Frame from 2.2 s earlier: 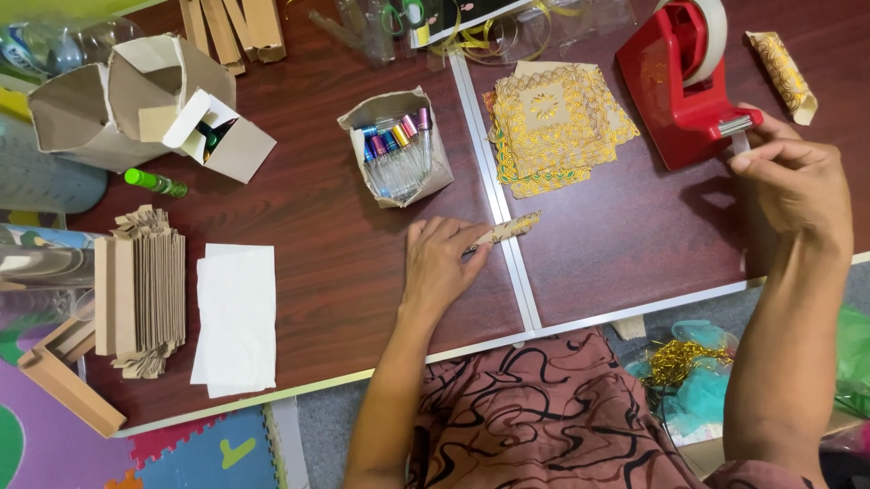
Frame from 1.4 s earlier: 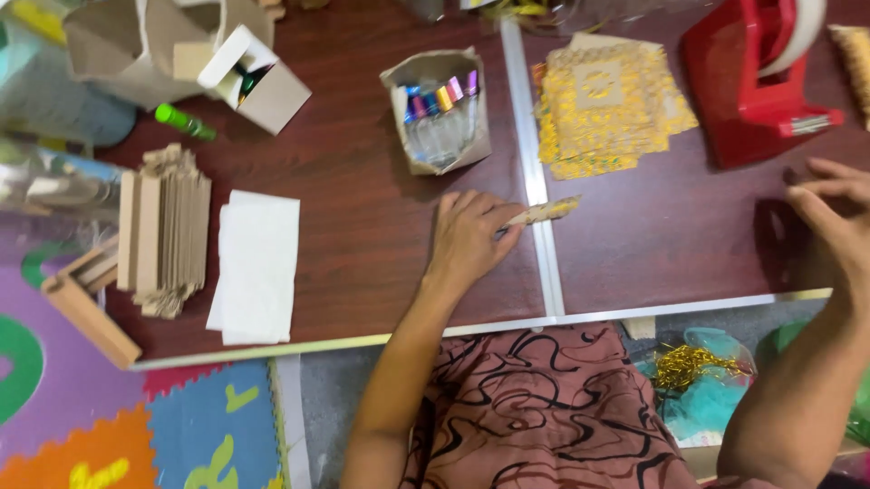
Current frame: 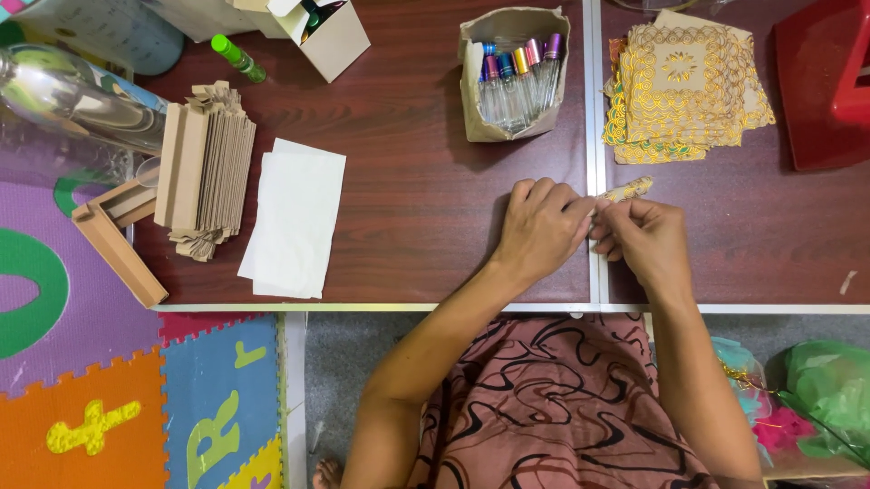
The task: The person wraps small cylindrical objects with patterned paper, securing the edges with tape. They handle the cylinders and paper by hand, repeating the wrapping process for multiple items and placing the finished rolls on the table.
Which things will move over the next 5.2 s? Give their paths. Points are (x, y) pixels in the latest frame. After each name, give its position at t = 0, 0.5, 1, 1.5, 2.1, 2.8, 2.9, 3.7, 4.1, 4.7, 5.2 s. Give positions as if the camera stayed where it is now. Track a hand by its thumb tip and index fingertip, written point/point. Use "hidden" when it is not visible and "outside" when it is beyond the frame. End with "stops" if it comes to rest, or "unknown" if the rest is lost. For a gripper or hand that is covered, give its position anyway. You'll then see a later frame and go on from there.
right hand: (601, 203)/(599, 224) (599, 205)/(597, 224) (599, 204)/(597, 225) (604, 212)/(599, 221) (597, 206)/(599, 227) (601, 205)/(599, 225) (599, 205)/(597, 225) (604, 213)/(598, 222) (606, 210)/(598, 217) (616, 204)/(600, 215) (619, 215)/(600, 226)

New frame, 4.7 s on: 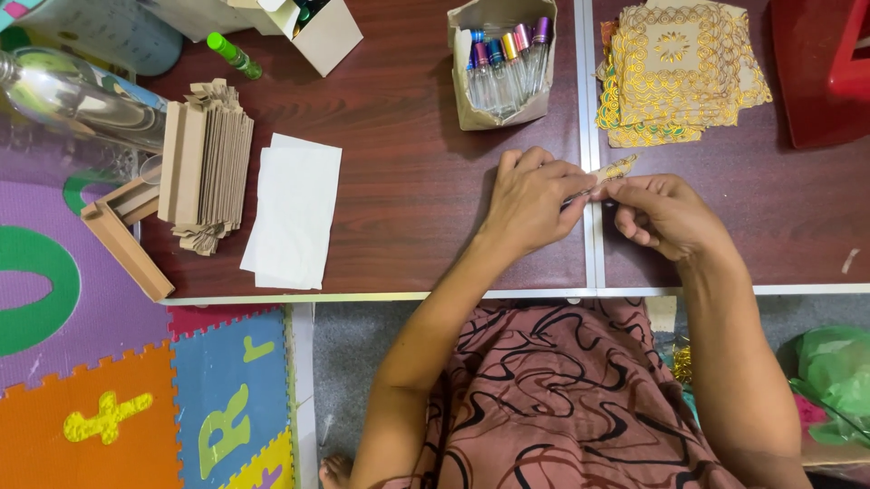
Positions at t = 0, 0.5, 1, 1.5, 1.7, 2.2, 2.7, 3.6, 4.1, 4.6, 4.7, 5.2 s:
left hand: (586, 195)/(595, 186) (585, 197)/(596, 188) (590, 195)/(593, 192) (590, 188)/(597, 187) (591, 187)/(598, 184) (586, 192)/(591, 182) (585, 183)/(595, 180) stops
right hand: (610, 187)/(594, 199) (613, 198)/(595, 210) (615, 199)/(594, 209) (613, 214)/(592, 224) (618, 212)/(610, 216) (601, 204)/(600, 177) (601, 179)/(609, 176) (602, 173)/(609, 175) (594, 188)/(600, 179) (604, 170)/(606, 182) (604, 168)/(605, 182) (603, 174)/(598, 178)

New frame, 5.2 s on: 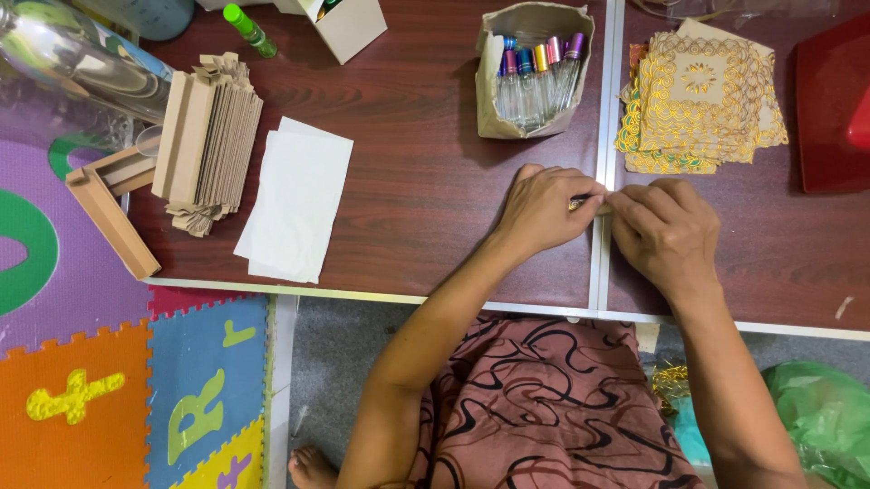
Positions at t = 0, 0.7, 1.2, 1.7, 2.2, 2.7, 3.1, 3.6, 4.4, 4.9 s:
cylinder wrapped in gold patterned paper: (606, 204) (609, 206) (608, 206) (607, 204) (609, 205) (600, 203) (619, 215) (639, 209) outside outside
left hand: (598, 197)/(603, 199) (603, 209)/(608, 200) (601, 210)/(606, 202) (602, 208)/(609, 198) (590, 214)/(606, 199) (587, 217)/(604, 185) (589, 216)/(612, 199) (596, 218)/(622, 165) (590, 201)/(601, 158) (583, 196)/(595, 154)
right hand: (617, 196)/(612, 200) (614, 203)/(613, 197) (609, 201)/(615, 196) (608, 206)/(613, 203) (613, 226)/(606, 224) (608, 216)/(607, 207) (628, 226)/(646, 186) (645, 225)/(658, 209) outside outside

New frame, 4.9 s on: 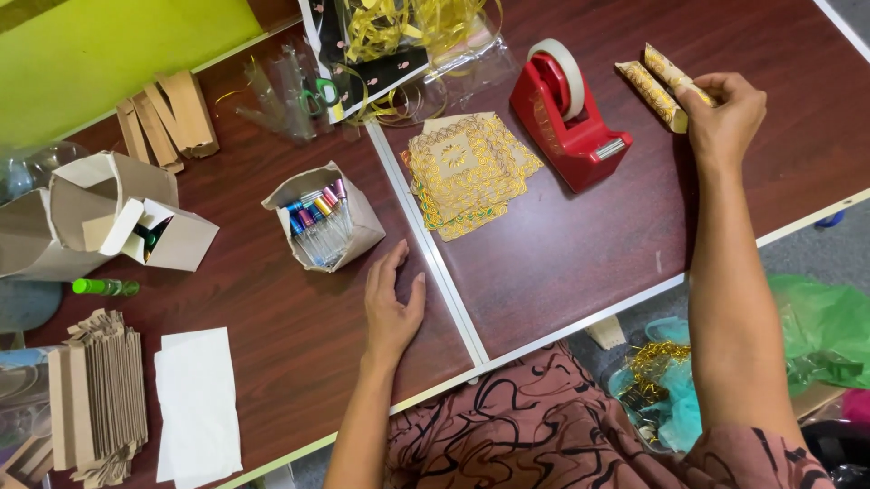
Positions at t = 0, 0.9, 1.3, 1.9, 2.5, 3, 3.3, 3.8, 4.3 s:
cylinder wrapped in gold patterned paper: (677, 77) (666, 70) (667, 71) (667, 71) (668, 76) (661, 80) (659, 78) (663, 79) (653, 79)
right hand: (684, 86)/(694, 83) (658, 98)/(671, 97) (660, 94)/(666, 95) (652, 96)/(670, 85) (694, 86)/(700, 74) (682, 94)/(681, 81) (679, 93)/(679, 82) (691, 88)/(686, 81) (632, 88)/(642, 105)

